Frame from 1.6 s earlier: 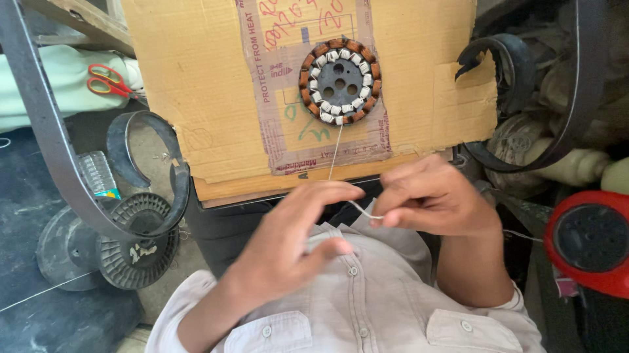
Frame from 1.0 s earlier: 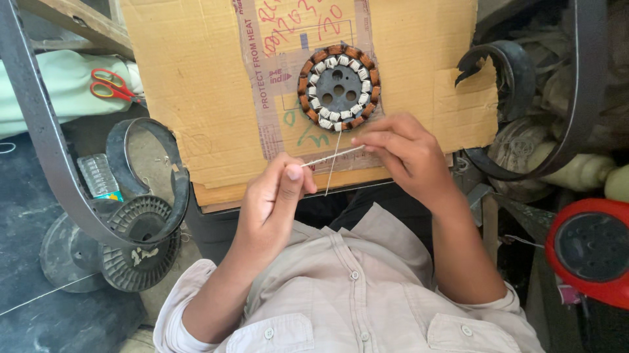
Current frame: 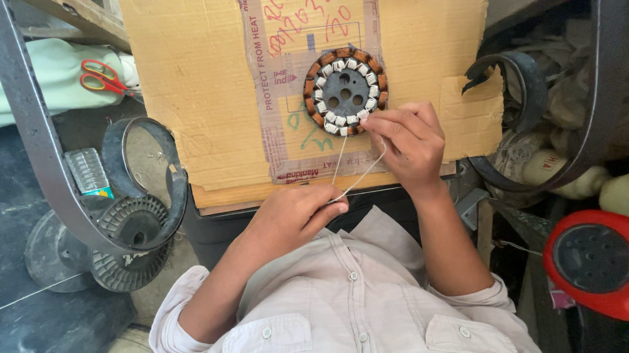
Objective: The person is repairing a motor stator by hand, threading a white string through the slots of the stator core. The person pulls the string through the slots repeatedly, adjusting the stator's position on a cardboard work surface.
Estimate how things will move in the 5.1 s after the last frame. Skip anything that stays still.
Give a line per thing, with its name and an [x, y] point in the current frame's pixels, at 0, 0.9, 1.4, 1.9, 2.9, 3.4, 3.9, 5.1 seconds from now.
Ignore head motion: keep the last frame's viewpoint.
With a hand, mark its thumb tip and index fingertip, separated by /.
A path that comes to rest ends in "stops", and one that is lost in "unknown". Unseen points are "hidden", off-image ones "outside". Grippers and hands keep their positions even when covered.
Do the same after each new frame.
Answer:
white string: [366, 172] [357, 162] [362, 164] [357, 165] [348, 159] [339, 160] [337, 155] [336, 153]
left hand: [343, 210]/[335, 206] [334, 193]/[326, 188] [345, 167]/[339, 167] [337, 168]/[332, 176] [330, 164]/[326, 173] stops
right hand: [366, 125]/[367, 121] [360, 123]/[357, 117] [370, 123]/[361, 120] [367, 118]/[358, 116] [367, 144]/[385, 129] [344, 149]/[356, 146] [353, 140]/[359, 122] [347, 148]/[357, 143]

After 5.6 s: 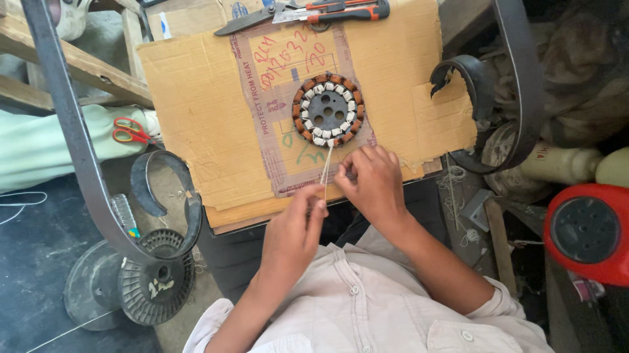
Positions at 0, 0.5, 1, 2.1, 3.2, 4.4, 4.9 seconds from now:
white string: [326, 173] [336, 168] [339, 163] [344, 166] [346, 176] [344, 163] [338, 199]
left hand: [321, 204]/[321, 188] [348, 191]/[353, 175] [349, 200]/[347, 174] [353, 200]/[347, 173] [353, 207]/[350, 182] [354, 203]/[352, 177] [330, 166]/[321, 144]
right hand: [340, 168]/[349, 169] [376, 244]/[381, 246] [343, 157]/[352, 161] [359, 226]/[367, 225] [363, 215]/[373, 210] [345, 194]/[349, 188] [360, 308]/[371, 298]

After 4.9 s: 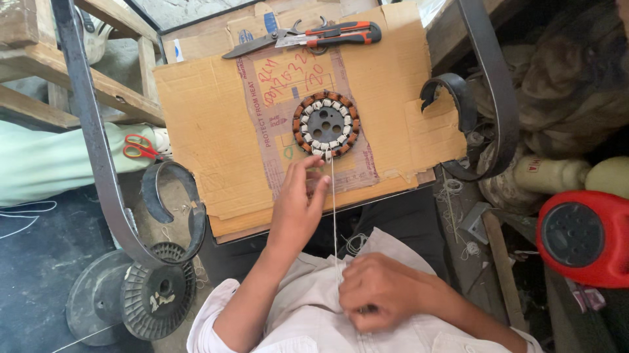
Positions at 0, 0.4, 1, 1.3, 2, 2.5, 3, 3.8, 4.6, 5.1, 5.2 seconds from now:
white string: [334, 211] [336, 221] [339, 227] [346, 228] [354, 221] [374, 229] [377, 249] [400, 235] [343, 180] [324, 175] [319, 173]
left hand: [327, 180]/[319, 160] [326, 163]/[326, 151] [332, 162]/[327, 153] [333, 160]/[329, 152] [333, 158]/[329, 150] [363, 228]/[362, 223] [334, 247]/[337, 243] [307, 270]/[320, 257] [282, 185]/[305, 184] [226, 221]/[250, 209] [225, 229]/[250, 215]
right hand: [357, 317]/[367, 308] outside/[384, 343] outside/[388, 343] outside/[409, 334] [393, 332]/[404, 311] [418, 284]/[424, 275] [514, 248]/[531, 262] [533, 249]/[506, 257] [392, 185]/[396, 194] [413, 146]/[408, 148] [403, 136]/[399, 132]

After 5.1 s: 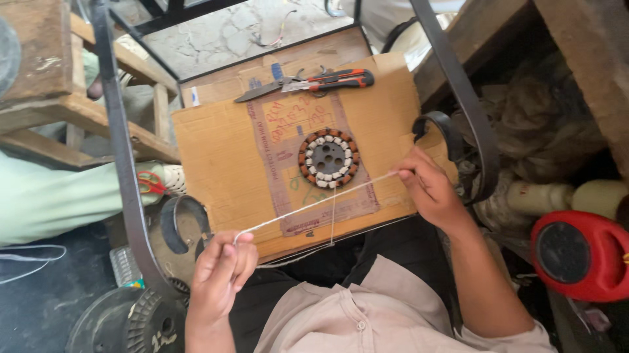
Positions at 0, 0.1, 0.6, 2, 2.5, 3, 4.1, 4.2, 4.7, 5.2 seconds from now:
white string: [319, 202] [315, 200] [319, 223] [334, 216] [334, 217] [332, 219] [321, 219] stops
left hand: [227, 247]/[250, 235] [226, 255]/[250, 242] [263, 298]/[282, 289] [327, 201]/[325, 183] [328, 202]/[323, 182] [320, 201]/[320, 185] [316, 200]/[320, 190] [316, 200]/[318, 188] [315, 200]/[316, 174] [315, 202]/[314, 174]
right hand: [401, 173]/[397, 175] [391, 164]/[387, 160] [357, 156]/[352, 149] [343, 177]/[339, 163] [337, 176]/[330, 162] [334, 177]/[327, 165] [328, 197]/[332, 186] [325, 197]/[330, 186] [326, 197]/[325, 189] [329, 197]/[322, 190]

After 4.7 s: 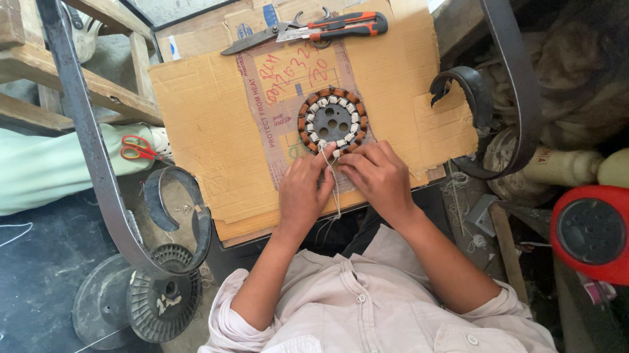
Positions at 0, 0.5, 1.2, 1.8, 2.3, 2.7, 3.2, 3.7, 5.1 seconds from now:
white string: [335, 190] [337, 191] [340, 193] [347, 193] [348, 192] [348, 193] [354, 196] [353, 188] [347, 290]
left hand: [329, 170]/[331, 141] [329, 171]/[330, 141] [330, 169]/[324, 141] [332, 167]/[328, 153] [333, 165]/[336, 141] [333, 170]/[342, 147] [331, 170]/[328, 146] [325, 204]/[329, 193] outside/[325, 329]
right hand: [342, 166]/[341, 159] [346, 166]/[338, 159] [357, 222]/[362, 217] [358, 241]/[357, 230] [343, 165]/[350, 160] [349, 180]/[360, 181] [371, 261]/[378, 257] [376, 255]/[384, 251] [387, 289]/[387, 281]

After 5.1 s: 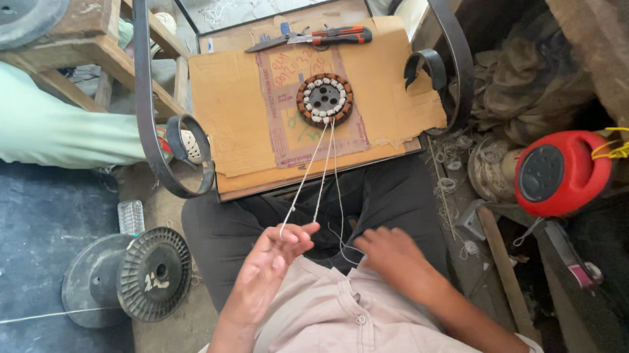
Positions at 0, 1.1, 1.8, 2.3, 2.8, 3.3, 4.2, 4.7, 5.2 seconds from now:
white string: [316, 201] [327, 176] [330, 163] [330, 156] [332, 182] [335, 174] [325, 189] stops
left hand: [280, 258]/[295, 240] [279, 180]/[306, 165] [288, 172]/[319, 154] [306, 142]/[305, 134] [315, 138]/[313, 123] [318, 143]/[317, 124] [316, 141]/[316, 122] stops
right hand: [363, 255]/[363, 248] [340, 164]/[348, 152] [336, 252]/[335, 246] [320, 160]/[330, 156] [328, 177]/[340, 174] [324, 190]/[332, 191] [331, 129]/[332, 118] stops

